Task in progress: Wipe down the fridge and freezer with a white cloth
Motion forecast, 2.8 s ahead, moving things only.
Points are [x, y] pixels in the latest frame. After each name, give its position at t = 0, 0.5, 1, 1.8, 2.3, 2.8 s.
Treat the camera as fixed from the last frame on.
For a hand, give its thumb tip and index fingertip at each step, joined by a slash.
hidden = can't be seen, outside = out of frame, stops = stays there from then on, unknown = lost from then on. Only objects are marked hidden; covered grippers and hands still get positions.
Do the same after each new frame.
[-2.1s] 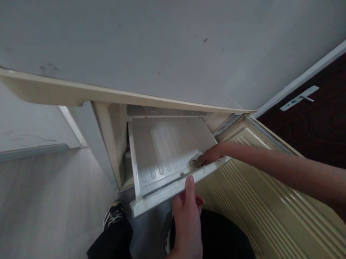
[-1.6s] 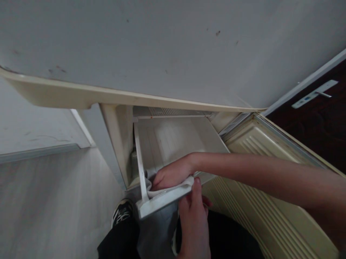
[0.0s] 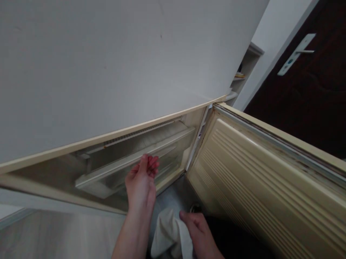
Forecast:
white cloth: [170, 234] [173, 228] [174, 232] [192, 221] [196, 213] [200, 216]
translucent freezer drawer: [138, 160] [140, 151] stops
translucent freezer drawer: [161, 167] [161, 167] [153, 170] [154, 179] [154, 188] hidden
left hand: [148, 154]/[150, 158] [153, 155]/[149, 149] [137, 168]/[145, 167] [153, 192]/[155, 195] [162, 210]/[172, 211] unknown
right hand: [181, 209]/[188, 232] [184, 207]/[184, 228] [183, 209]/[182, 233] [200, 193]/[194, 209] [206, 182]/[185, 198] [210, 183]/[197, 195]

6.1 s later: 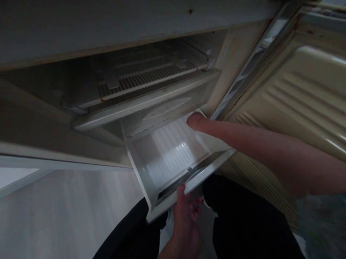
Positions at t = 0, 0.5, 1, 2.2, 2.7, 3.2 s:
white cloth: hidden [201, 149] [141, 141] [152, 139] [177, 167] [167, 131]
right hand: [193, 124]/[192, 127] [200, 140]/[197, 140] [139, 133]/[136, 135] [149, 131]/[146, 132] [179, 175]/[176, 173] [164, 126]/[161, 124]

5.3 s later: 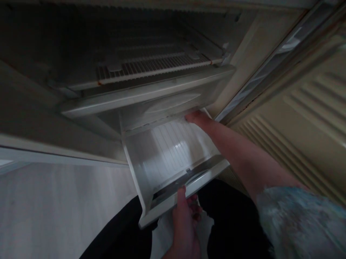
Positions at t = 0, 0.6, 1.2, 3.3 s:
white cloth: hidden [202, 155] [152, 198] [192, 219]
translucent freezer drawer: [172, 158] [172, 160] [175, 154] [173, 142]
left hand: [182, 186]/[190, 192] [184, 187]/[191, 191] [183, 186]/[191, 192] [169, 150]/[174, 145]

